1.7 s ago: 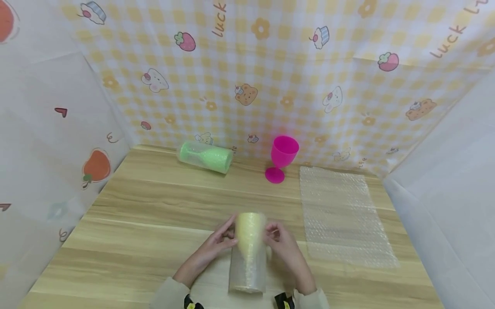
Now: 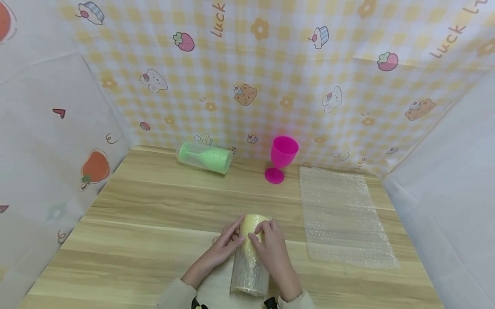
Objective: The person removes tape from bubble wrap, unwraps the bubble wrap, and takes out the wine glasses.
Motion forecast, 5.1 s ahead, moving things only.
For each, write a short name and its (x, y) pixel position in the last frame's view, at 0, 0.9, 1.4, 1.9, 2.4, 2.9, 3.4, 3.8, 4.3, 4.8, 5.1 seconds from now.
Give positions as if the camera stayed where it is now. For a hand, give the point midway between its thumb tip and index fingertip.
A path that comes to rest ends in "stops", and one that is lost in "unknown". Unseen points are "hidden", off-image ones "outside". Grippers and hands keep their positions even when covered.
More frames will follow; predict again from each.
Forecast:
right hand: (250, 237) (253, 239) (253, 240) (257, 239) (266, 234) (263, 219) (276, 223) (285, 228) (284, 234) (264, 220) (264, 221)

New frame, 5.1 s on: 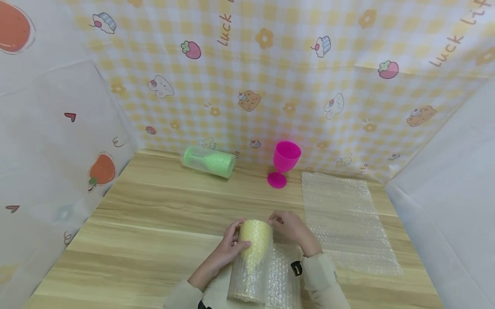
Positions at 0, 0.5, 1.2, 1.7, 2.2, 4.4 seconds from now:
yellow plastic wine glass: (253, 250) (253, 250) (253, 251) (253, 251) (254, 251) (215, 252)
clear bubble wrap sheet: (262, 264) (263, 264) (264, 264) (263, 263) (264, 262) (238, 262)
left hand: (245, 232) (245, 232) (243, 232) (243, 233) (243, 233) (188, 238)
right hand: (267, 224) (271, 217) (276, 209) (273, 219) (270, 249) unknown

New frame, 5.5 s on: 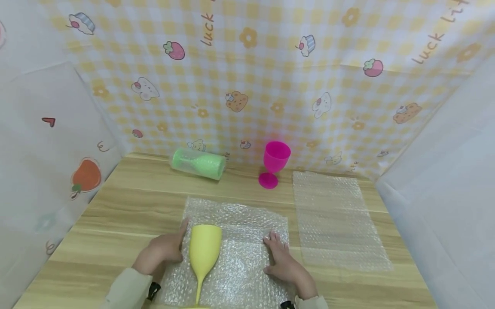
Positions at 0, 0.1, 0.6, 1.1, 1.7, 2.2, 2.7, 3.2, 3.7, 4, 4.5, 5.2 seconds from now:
yellow plastic wine glass: (204, 256) (204, 256) (204, 256) (204, 256) (207, 257) (224, 221) (239, 206) (247, 190) (260, 182) (256, 176) (250, 164) (248, 160)
left hand: (178, 240) (177, 241) (175, 243) (176, 250) (196, 294) (221, 248) (243, 202) (245, 197) (250, 210) (249, 209) (244, 197) (237, 196)

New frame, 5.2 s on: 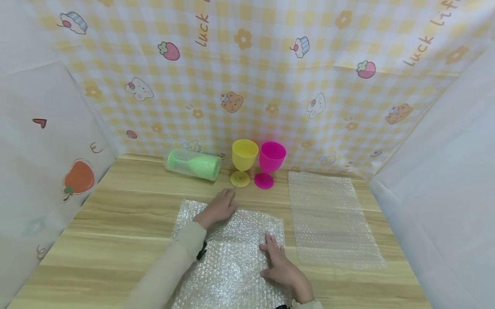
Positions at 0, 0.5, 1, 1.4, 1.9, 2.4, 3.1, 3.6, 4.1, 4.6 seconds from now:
clear bubble wrap sheet: (227, 257) (227, 257) (227, 257) (227, 257) (226, 255) (267, 246) (320, 235) (336, 222) (336, 213) (334, 216)
left hand: (233, 197) (184, 229) (156, 300) (155, 302) (175, 290) (228, 288) (295, 296) (307, 257) stops
right hand: (262, 253) (261, 251) (277, 226) (281, 224) (285, 238) (324, 246) (378, 252) (397, 253) (384, 254) (379, 262)

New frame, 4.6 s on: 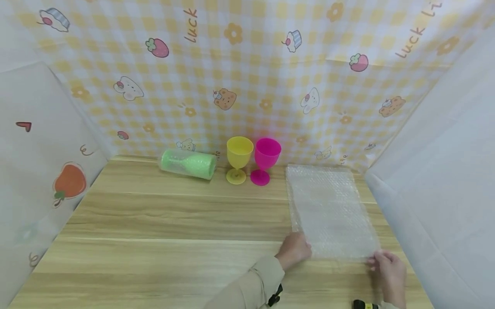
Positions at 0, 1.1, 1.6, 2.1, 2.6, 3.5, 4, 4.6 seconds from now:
green wine glass in bubble wrap: (188, 164) (188, 164) (188, 164) (188, 164) (186, 165) (192, 199) (214, 235) (219, 240)
left hand: (302, 250) (232, 198) (152, 173) (153, 169) (150, 167) (156, 206) (186, 260) (182, 241)
right hand: (375, 255) (374, 232) (254, 205) (208, 186) (203, 180) (220, 206) (244, 227) (245, 231)

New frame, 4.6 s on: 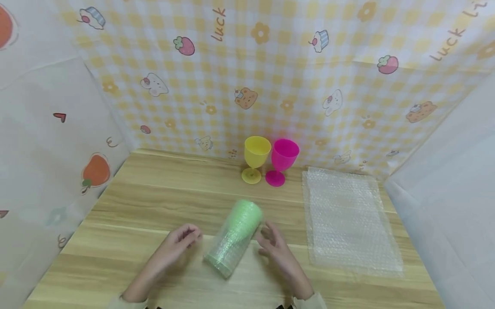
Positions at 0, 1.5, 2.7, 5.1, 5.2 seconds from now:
green wine glass in bubble wrap: (234, 238) (250, 258) (261, 264) stops
left hand: (199, 236) (242, 234) (269, 237) (261, 233) (262, 233)
right hand: (260, 231) (255, 243) (267, 239) unknown

